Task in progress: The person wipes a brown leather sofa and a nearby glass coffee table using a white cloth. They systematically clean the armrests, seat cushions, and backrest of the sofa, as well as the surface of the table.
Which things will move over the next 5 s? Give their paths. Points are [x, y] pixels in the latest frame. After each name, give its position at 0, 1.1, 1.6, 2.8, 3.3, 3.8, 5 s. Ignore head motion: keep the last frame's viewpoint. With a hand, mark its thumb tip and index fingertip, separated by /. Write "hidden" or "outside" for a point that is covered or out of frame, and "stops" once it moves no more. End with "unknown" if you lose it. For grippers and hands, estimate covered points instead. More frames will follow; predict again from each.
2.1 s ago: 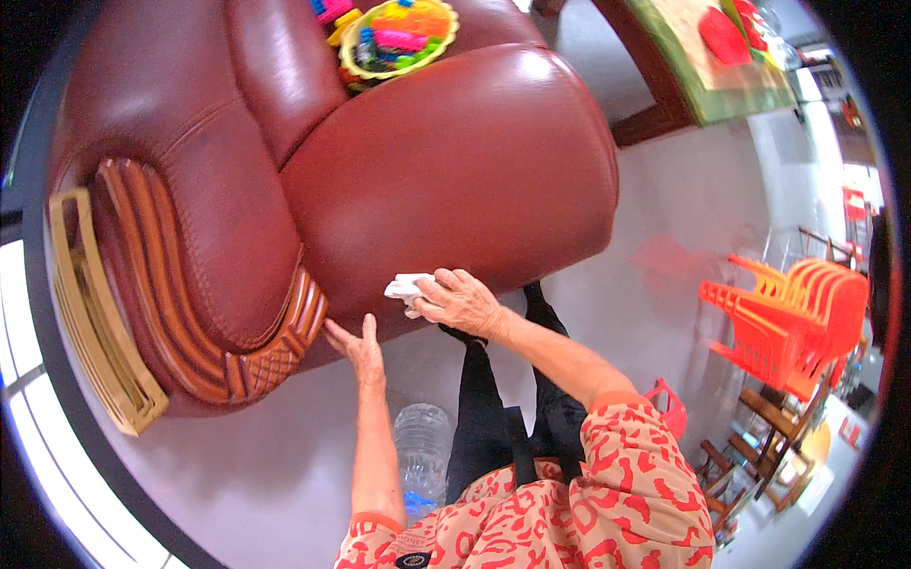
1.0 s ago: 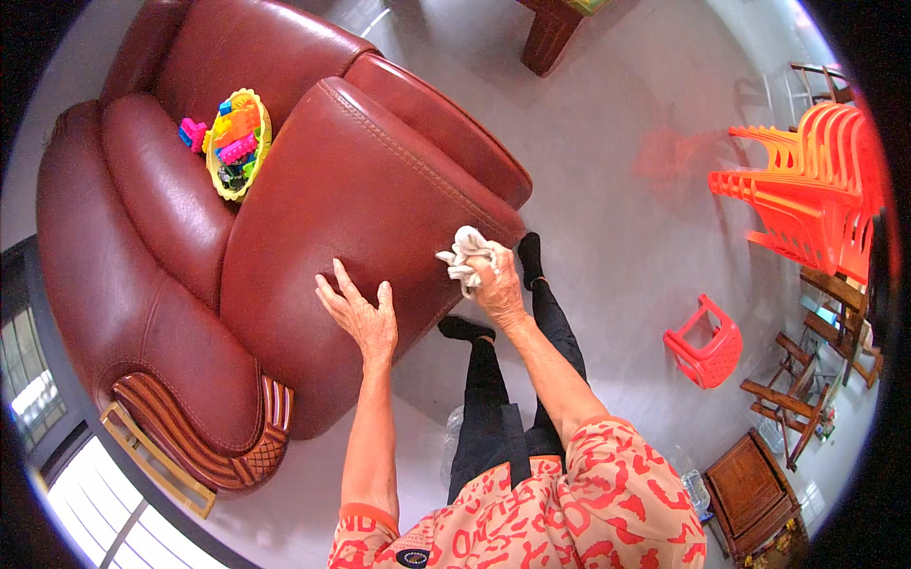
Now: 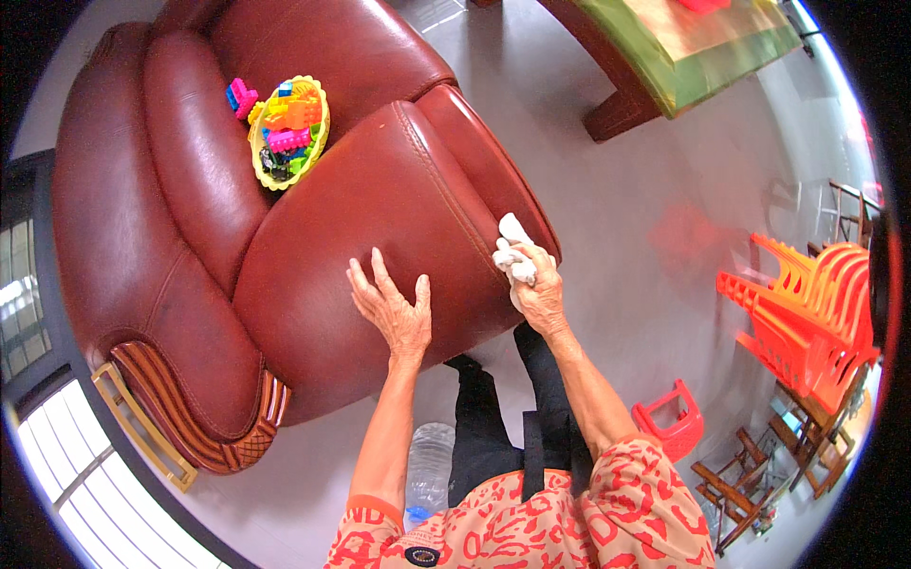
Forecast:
white cleaning cloth: [514, 252] [471, 196] [430, 123] [420, 95] [471, 160] [568, 285] [559, 267]
left hand: [423, 279]/[373, 252] [430, 255]/[389, 231] [428, 257]/[387, 234] [434, 260]/[392, 240] [426, 259]/[385, 235] stops
right hand: [512, 266]/[512, 244] [475, 215]/[472, 187] [430, 136]/[434, 115] [433, 107]/[425, 93] [488, 192]/[475, 172] [569, 298]/[559, 287] [559, 263]/[556, 260]

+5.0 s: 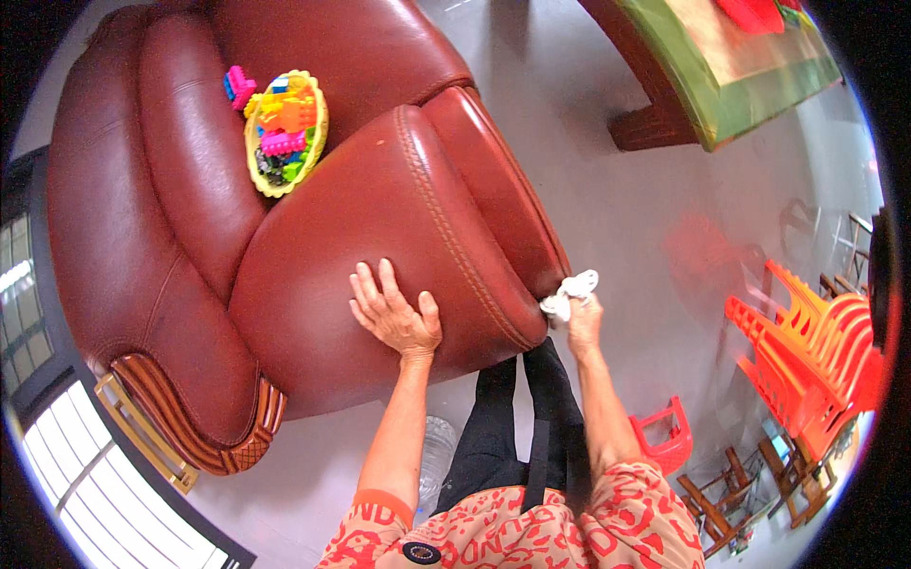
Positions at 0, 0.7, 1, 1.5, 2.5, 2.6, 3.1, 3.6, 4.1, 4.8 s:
white cleaning cloth: [569, 294] [426, 241] [430, 229] [400, 119] [457, 154] [470, 153] [452, 116] [449, 110] [518, 206] [427, 75]
left hand: [424, 290]/[382, 262] [447, 287]/[408, 260] [456, 284]/[415, 258] [457, 285]/[419, 257] [416, 211]/[373, 189] [416, 203]/[374, 181] [440, 183]/[384, 155] [433, 181]/[380, 154] [433, 174]/[382, 151] [439, 186]/[388, 165]
right hand: [571, 291]/[568, 286] [435, 296]/[417, 236] [446, 265]/[423, 238] [403, 123]/[399, 102] [463, 158]/[457, 128] [473, 165]/[469, 136] [455, 133]/[448, 117] [453, 127]/[455, 106] [523, 222]/[519, 190] [434, 83]/[425, 60]

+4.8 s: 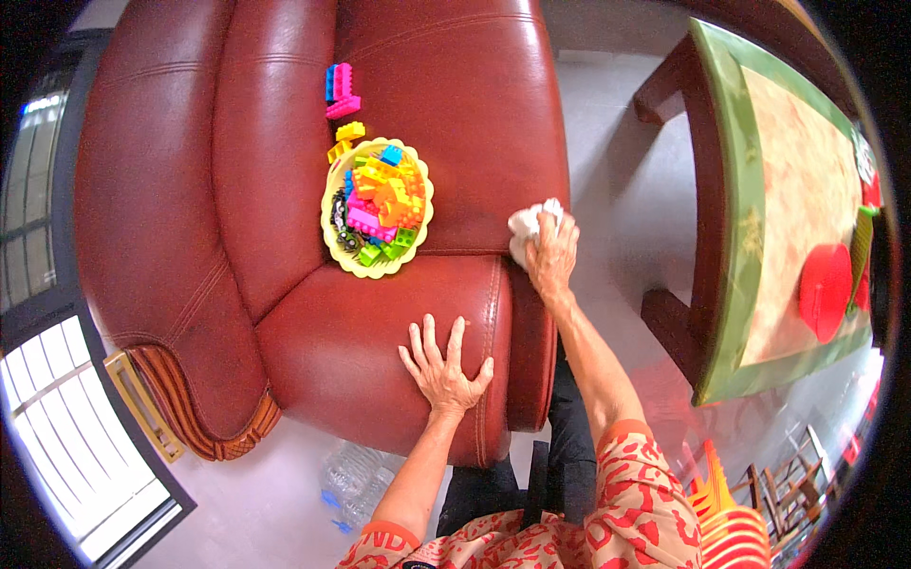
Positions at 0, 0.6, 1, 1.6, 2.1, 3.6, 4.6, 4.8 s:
white cleaning cloth: [531, 228] [556, 232] [564, 220] [551, 354] [548, 364] [549, 281] [536, 394] [540, 366]
left hand: [490, 356]/[460, 319] [489, 359]/[461, 323] [486, 356]/[453, 323] [473, 346]/[446, 312] [500, 389]/[493, 363] [545, 369]/[525, 345] stops
right hand: [533, 237]/[538, 214] [556, 241]/[564, 221] [570, 220]/[565, 211] [551, 359]/[548, 350] [551, 372]/[545, 364] [546, 290]/[556, 266] [535, 396]/[541, 386] [536, 375]/[546, 359]

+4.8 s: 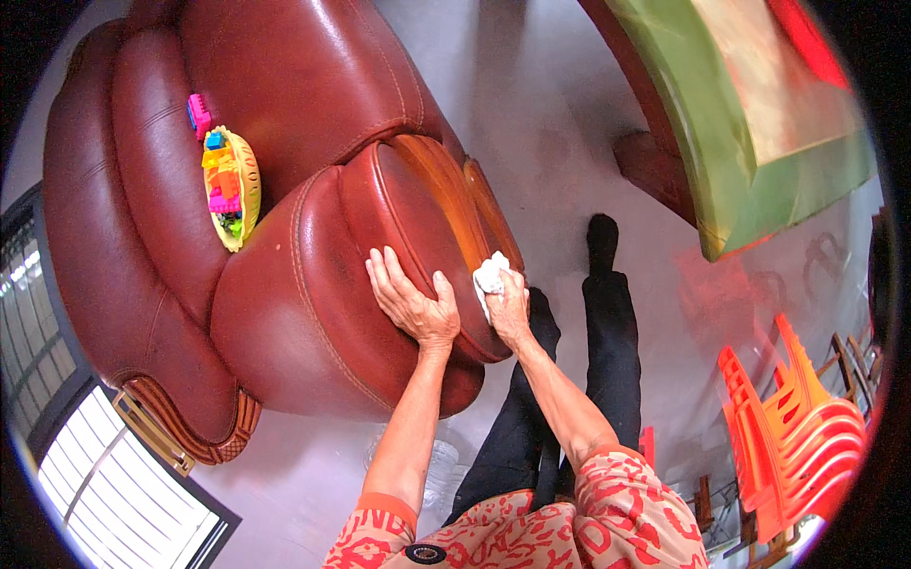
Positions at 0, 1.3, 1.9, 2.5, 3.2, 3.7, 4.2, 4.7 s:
white cleaning cloth: [491, 277] [500, 284] [384, 239] [373, 269] [477, 395] [365, 373] [535, 337] [714, 175]
left hand: [437, 270]/[387, 249] [441, 271]/[391, 244] [347, 333]/[299, 323] [344, 331]/[303, 319] [339, 325]/[298, 311] [337, 327]/[306, 302] [367, 316]/[298, 307] [357, 325]/[292, 315]
right hand: [488, 289]/[497, 266] [499, 300]/[499, 273] [382, 233]/[389, 195] [376, 269]/[385, 253] [476, 389]/[479, 370] [363, 383]/[356, 346] [533, 347]/[566, 295] [716, 185]/[735, 142]

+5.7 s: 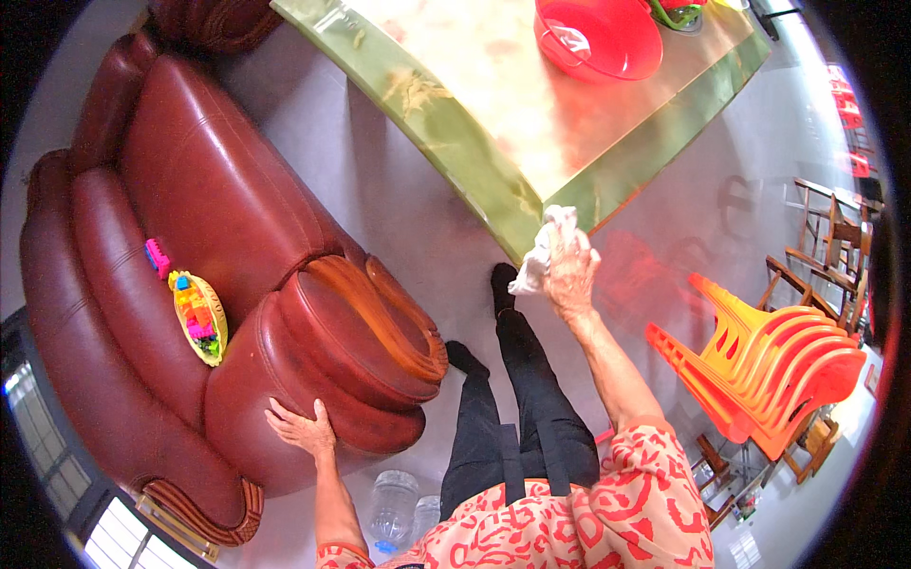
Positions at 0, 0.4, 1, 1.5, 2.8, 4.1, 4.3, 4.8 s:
white cleaning cloth: [548, 249] [537, 153] [516, 155] [539, 205] [516, 37] [486, 171] [495, 167] [482, 155]
left hand: [317, 401]/[270, 401] [320, 410]/[273, 409] [319, 411]/[271, 407] [322, 413]/[274, 408] [333, 427]/[284, 423] [328, 405]/[280, 402] [330, 408]/[280, 406] [332, 415]/[282, 411]
right hand: [546, 261]/[554, 221] [533, 137]/[560, 106] [502, 169]/[518, 127] [526, 213]/[544, 173] [496, 33]/[519, 12] [545, 171]/[535, 153] [536, 173]/[542, 129] [469, 170]/[458, 138]

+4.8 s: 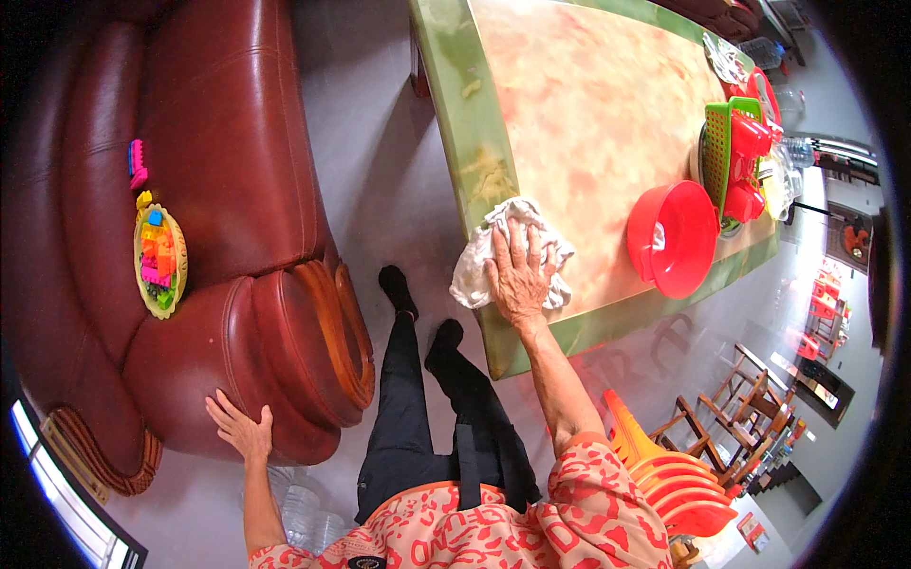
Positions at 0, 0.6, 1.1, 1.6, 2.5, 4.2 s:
white cleaning cloth: [510, 256] [532, 171] [516, 246] [558, 172] [547, 161] [487, 153]
left hand: [262, 410]/[216, 392] [264, 414]/[217, 396] [266, 417]/[218, 397] [353, 263]/[328, 225] [481, 149]/[408, 119] [416, 198]/[409, 201]
right hand: [490, 261]/[498, 231] [508, 172]/[533, 142] [494, 248]/[512, 219] [541, 174]/[556, 148] [521, 168]/[532, 140] [457, 170]/[445, 145]

